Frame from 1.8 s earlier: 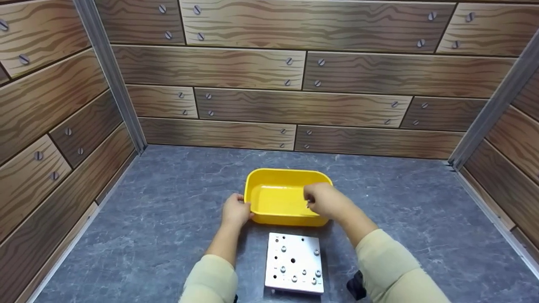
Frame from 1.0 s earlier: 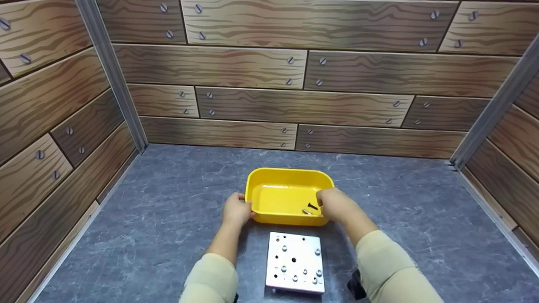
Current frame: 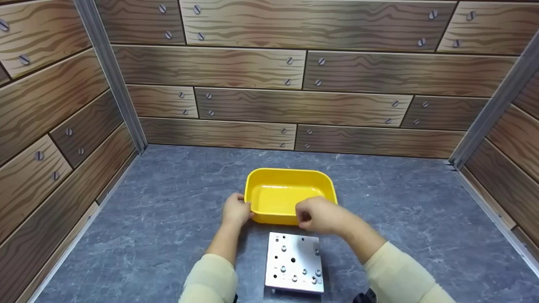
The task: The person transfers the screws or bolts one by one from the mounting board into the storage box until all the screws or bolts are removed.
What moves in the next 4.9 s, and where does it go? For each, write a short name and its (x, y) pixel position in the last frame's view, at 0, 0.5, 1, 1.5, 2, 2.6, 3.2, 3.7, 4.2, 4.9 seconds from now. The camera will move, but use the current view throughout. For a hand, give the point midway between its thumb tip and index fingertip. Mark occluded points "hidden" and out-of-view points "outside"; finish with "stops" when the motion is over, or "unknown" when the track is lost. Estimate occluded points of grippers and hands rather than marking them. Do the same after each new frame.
silver bolt: (294, 278) (294, 278) (294, 278) (294, 277) (294, 274) (301, 236) (322, 206) (315, 214) stops
right hand: (308, 227) (303, 256) (305, 277) (303, 277) (304, 271) (310, 237) (327, 207) (330, 212) (329, 213) (315, 256)

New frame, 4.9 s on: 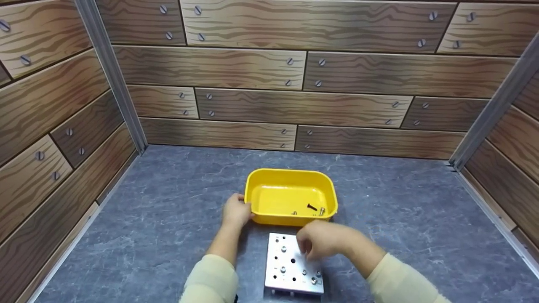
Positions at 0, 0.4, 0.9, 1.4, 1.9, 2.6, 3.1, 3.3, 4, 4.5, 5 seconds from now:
right hand: (314, 257) (314, 273) (312, 273) (312, 264) (315, 228) (329, 211) (330, 212) (327, 213) (319, 256) (319, 279) (321, 281)

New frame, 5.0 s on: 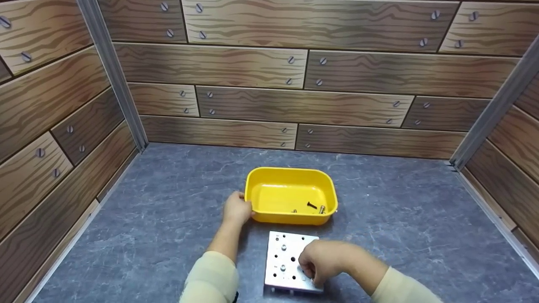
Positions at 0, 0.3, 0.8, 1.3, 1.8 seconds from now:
silver bolt: (313, 279) (313, 278) (313, 276) (316, 227) (321, 209)
right hand: (321, 280) (320, 279) (321, 275) (326, 228) (330, 209)

